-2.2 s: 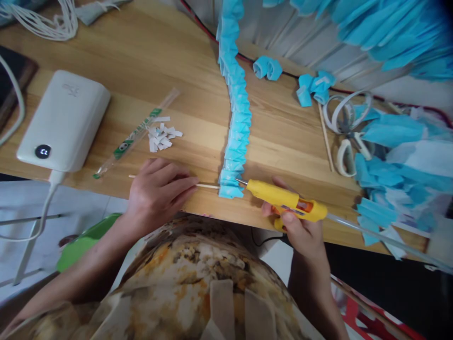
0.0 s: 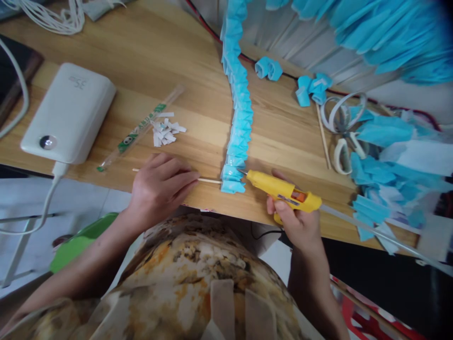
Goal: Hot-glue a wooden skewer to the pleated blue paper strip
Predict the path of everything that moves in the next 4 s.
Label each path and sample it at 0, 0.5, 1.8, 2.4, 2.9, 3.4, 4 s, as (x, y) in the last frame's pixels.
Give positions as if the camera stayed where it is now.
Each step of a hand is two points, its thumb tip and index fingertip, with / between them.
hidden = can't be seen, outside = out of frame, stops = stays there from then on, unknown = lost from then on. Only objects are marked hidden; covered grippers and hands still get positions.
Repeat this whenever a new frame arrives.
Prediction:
yellow hot glue gun: (285, 191) (308, 196) (299, 168) (299, 163) (318, 67) (313, 84) (313, 138)
left hand: (197, 180)/(199, 179) (197, 179)/(196, 182) (187, 178)/(188, 176) (181, 178)/(186, 177) (187, 182)/(188, 178) (185, 181)/(189, 182) (189, 183)/(191, 178)
right hand: (274, 199)/(271, 213) (295, 204)/(284, 200) (287, 177)/(276, 173) (292, 173)/(279, 180) (307, 73)/(291, 94) (309, 86)/(291, 99) (320, 145)/(293, 157)

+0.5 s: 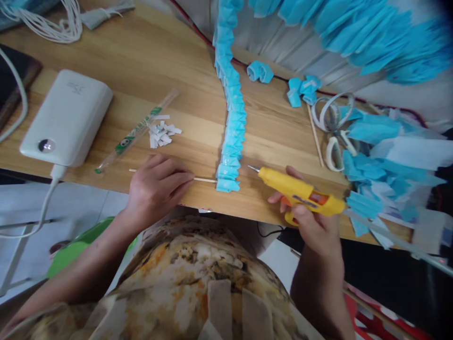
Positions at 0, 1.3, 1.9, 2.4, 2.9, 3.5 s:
yellow hot glue gun: (300, 192) (291, 165) (290, 160) (303, 69) (300, 85) (302, 136)
left hand: (193, 178)/(192, 181) (183, 178)/(184, 176) (177, 178)/(182, 177) (183, 182)/(185, 178) (181, 181)/(186, 181) (185, 183)/(188, 178)
right hand: (288, 200)/(278, 197) (279, 175)/(270, 171) (284, 170)/(273, 178) (293, 75)/(280, 95) (296, 87)/(281, 100) (308, 142)/(285, 155)

